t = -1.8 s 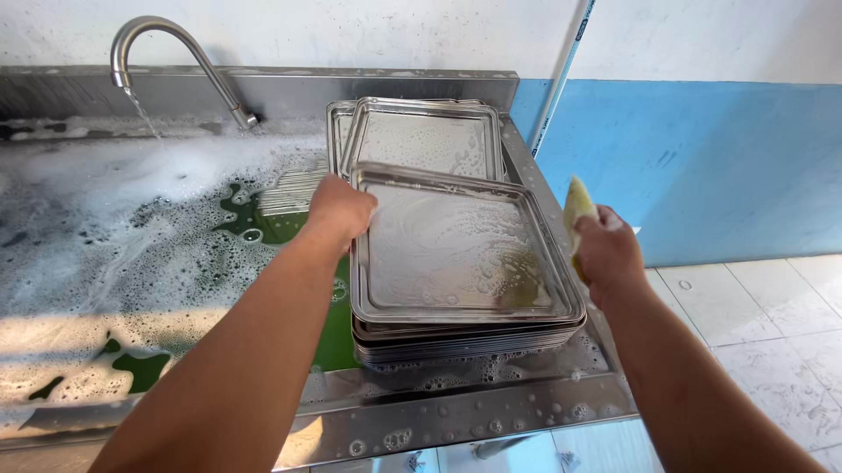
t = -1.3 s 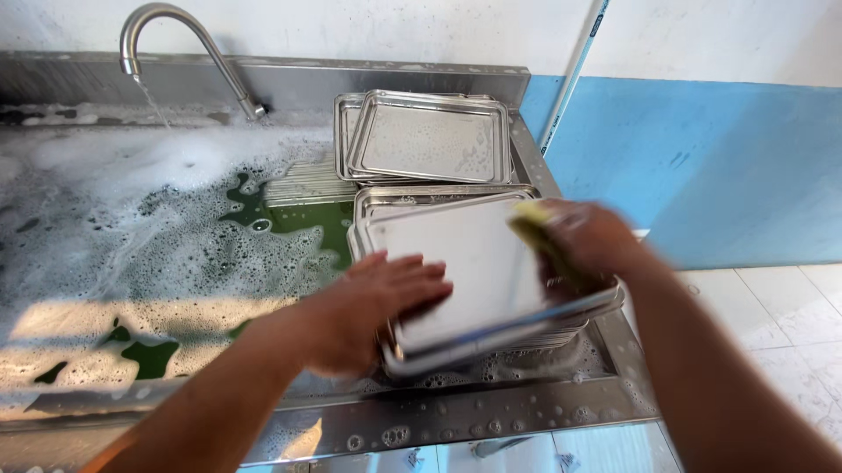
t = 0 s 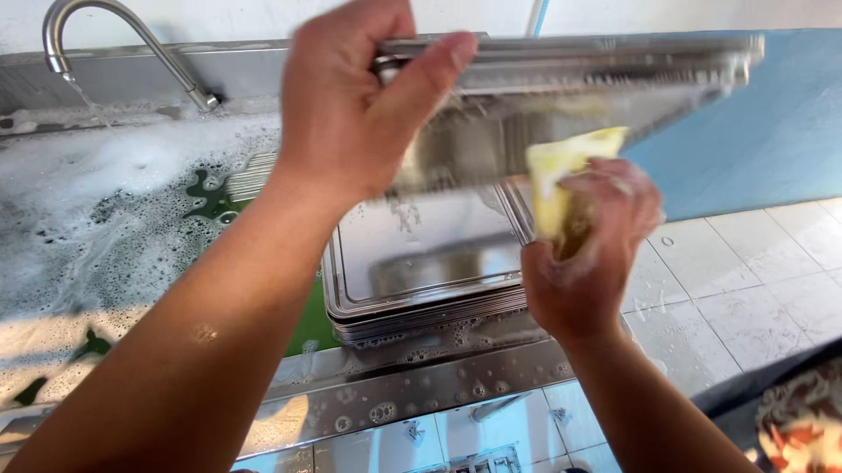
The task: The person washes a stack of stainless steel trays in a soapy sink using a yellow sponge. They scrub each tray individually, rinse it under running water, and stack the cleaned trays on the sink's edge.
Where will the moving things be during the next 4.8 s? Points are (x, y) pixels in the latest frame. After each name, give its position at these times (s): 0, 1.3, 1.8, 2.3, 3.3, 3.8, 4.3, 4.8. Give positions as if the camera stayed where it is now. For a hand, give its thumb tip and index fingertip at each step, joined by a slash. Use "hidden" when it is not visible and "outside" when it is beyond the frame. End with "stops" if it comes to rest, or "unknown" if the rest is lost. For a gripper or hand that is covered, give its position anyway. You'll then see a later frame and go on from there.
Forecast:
yellow sponge: (566, 184) (428, 198) (421, 222) (421, 222) (421, 222) (421, 222) (421, 222) (406, 220)
stainless steel tray: (539, 105) (389, 119) (393, 100) (382, 103) (385, 123) (389, 116) stops
stack of steel trays: (381, 117) (381, 117) (379, 97) (379, 103) (383, 122) (390, 123) (393, 126) (396, 129)
left hand: (450, 59)/(395, 97) (353, 183)/(350, 203) (323, 135)/(304, 147) (327, 139)/(324, 136) (332, 145)/(332, 148) (330, 155)/(319, 146) (332, 155)/(328, 140) (333, 157)/(330, 159)
right hand: (545, 244)/(559, 190) (408, 234)/(427, 194) (434, 127)/(468, 99) (454, 134)/(466, 124) (456, 140)/(465, 131) (467, 142)/(474, 151) (468, 145)/(474, 143) (401, 246)/(395, 195)

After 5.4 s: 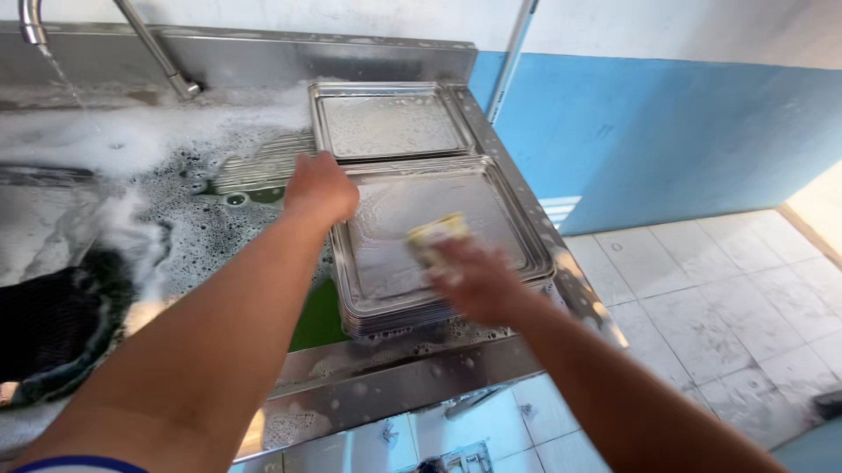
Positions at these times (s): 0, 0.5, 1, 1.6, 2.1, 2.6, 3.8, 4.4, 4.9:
yellow sponge: (439, 246) (407, 237) (562, 169) (497, 213) (382, 288) (433, 268) (463, 196) (483, 218) (514, 203)
stainless steel tray: (434, 234) (439, 240) (466, 232) (443, 250) (469, 207) (407, 124) (392, 112) stops
stainless steel tray: hidden hidden hidden hidden hidden (420, 239) (420, 239) (419, 223) (446, 234)
left hand: (342, 184)/(326, 171) (353, 183)/(326, 211) (416, 315)/(435, 279) (396, 199)/(357, 186) (403, 163)/(361, 182) (371, 177)/(378, 158) (322, 185)/(310, 185) (324, 156)/(310, 147) (416, 332)/(462, 286)
right hand: (434, 273)/(438, 242) (438, 282)/(425, 256) (590, 171)/(581, 162) (466, 236)/(473, 200) (398, 320)/(370, 275) (446, 289)/(441, 258) (420, 220)/(448, 175) (511, 226)/(501, 203) (535, 204)/(522, 183)

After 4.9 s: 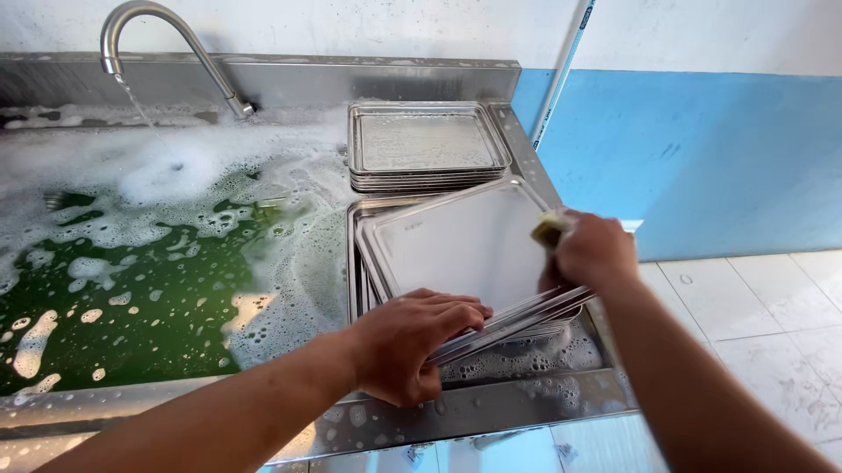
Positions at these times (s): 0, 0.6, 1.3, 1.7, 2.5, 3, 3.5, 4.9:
yellow sponge: (551, 230) (482, 200) (494, 285) (467, 221) (460, 255) (390, 310) (391, 269) (464, 238)
stainless steel tray: (474, 263) (472, 275) (468, 121) (418, 147) stops
stainless steel tray: hidden hidden (452, 273) (452, 273) (452, 273) (457, 270) (459, 267) (480, 320)
left hand: (431, 370)/(481, 325) (411, 207)/(389, 212) (403, 166)/(414, 145) (408, 208)/(380, 165) (384, 216)/(361, 183) (370, 231)/(361, 212) (362, 228)/(342, 234) (427, 249)/(397, 234)
right hand: (573, 233)/(560, 211) (440, 222)/(456, 186) (494, 313)/(491, 290) (433, 260)/(447, 222) (437, 299)/(453, 251) (392, 346)/(389, 313) (367, 320)/(370, 295) (472, 268)/(461, 242)

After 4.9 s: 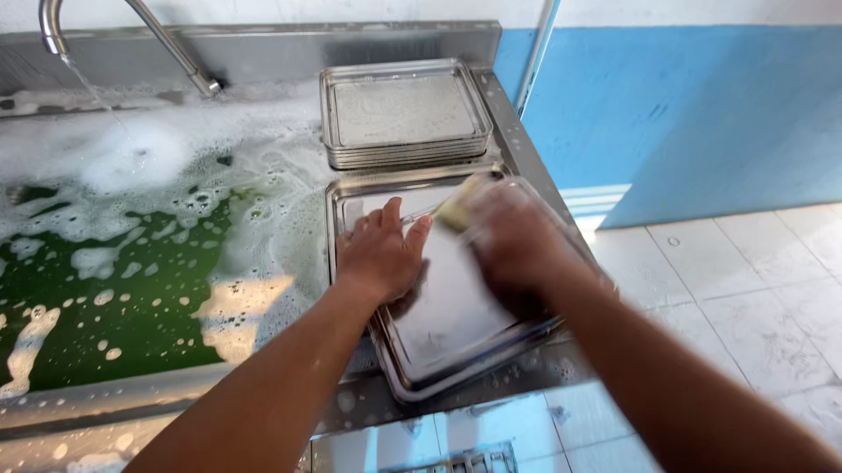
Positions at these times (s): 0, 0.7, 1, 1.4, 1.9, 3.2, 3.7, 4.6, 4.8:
yellow sponge: (464, 208) (381, 315) (615, 176) (460, 261) (381, 285) (555, 134) (501, 206) (439, 252) (636, 179)
stainless steel tray: (480, 289) (497, 279) (490, 68) (420, 112) stops
stainless steel tray: hidden hidden (450, 247) (450, 247) (450, 247) (466, 219) (456, 248) (446, 257) (474, 235)
left hand: (427, 218)/(396, 204) (423, 223)/(395, 237) (405, 108)/(380, 102) (366, 194)/(352, 161) (372, 203)/(356, 180) (359, 178)/(363, 195) (367, 222)/(371, 217) (345, 176)/(346, 202) (343, 118)/(361, 150)
right hand: (473, 238)/(461, 212) (405, 352)/(386, 304) (592, 204)/(607, 166) (474, 283)/(467, 250) (391, 313)/(386, 283) (561, 118)/(573, 111) (502, 206)/(504, 194) (457, 299)/(440, 252) (621, 181)/(641, 150)

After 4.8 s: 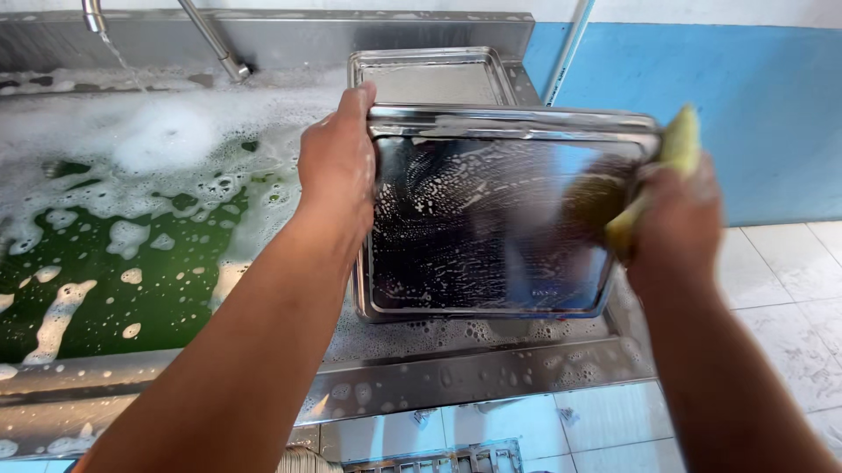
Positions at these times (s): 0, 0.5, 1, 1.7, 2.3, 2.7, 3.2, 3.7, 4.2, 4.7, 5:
yellow sponge: (664, 168) (618, 168) (558, 166) (496, 188) (614, 174) (630, 132) (549, 205) (438, 216) (478, 235) (421, 214) (509, 233)
stainless steel tray: (497, 214) (475, 165) (446, 117) (442, 84) (442, 84) (442, 84) (442, 84) (442, 84) hidden hidden hidden
stainless steel tray: hidden (470, 246) (470, 246) (470, 246) (472, 220) (499, 222) (491, 239) (531, 179) (455, 76) (442, 97) (442, 97)
left hand: (364, 93)/(380, 128) (366, 179)/(337, 152) (382, 150)/(371, 153) (422, 170)/(404, 166) (392, 152)/(378, 131) (447, 314)/(471, 270) (453, 201)/(419, 178) (461, 139)/(412, 127) (406, 130)/(409, 122) (401, 198)/(397, 188) (402, 208)/(366, 184)
right hand: (648, 170)/(671, 138) (597, 186)/(616, 143) (553, 153)/(556, 139) (476, 201)/(498, 167) (608, 178)/(620, 149) (625, 152)/(634, 139) (519, 236)/(546, 187) (452, 266)/(434, 230) (483, 266)/(474, 238) (406, 261)/(402, 223) (507, 272)/(499, 230)

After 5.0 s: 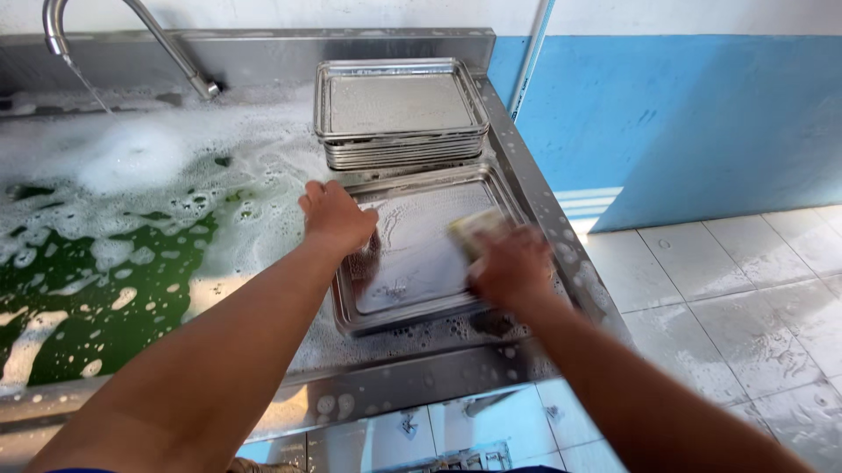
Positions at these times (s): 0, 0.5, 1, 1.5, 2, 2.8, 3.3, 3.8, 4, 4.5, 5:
yellow sponge: (479, 231) (513, 139) (450, 220) (426, 206) (488, 220) (472, 231) (531, 207) (580, 117) (505, 171) (427, 249) (449, 199)
stainless steel tray: (428, 246) (430, 223) (420, 253) (418, 254) (440, 261) (457, 149) (462, 154) (447, 112) (421, 104) (432, 108) (401, 94)
left hand: (374, 214)/(337, 193) (339, 141)/(329, 158) (396, 218)/(381, 203) (379, 179)/(349, 191) (398, 175)/(356, 214) (415, 160)/(370, 164) (404, 124)/(374, 169) (406, 146)/(369, 147) (383, 204)/(365, 165) (378, 160)/(369, 158) (365, 138)/(364, 130)
right hand: (479, 268)/(469, 229) (511, 140)/(523, 128) (473, 241)/(478, 213) (413, 222)/(427, 188) (478, 250)/(494, 208) (471, 260)/(475, 221) (551, 174)/(533, 182) (564, 109)/(566, 118) (493, 186)/(515, 165) (425, 282)/(428, 235) (440, 221)/(450, 185)

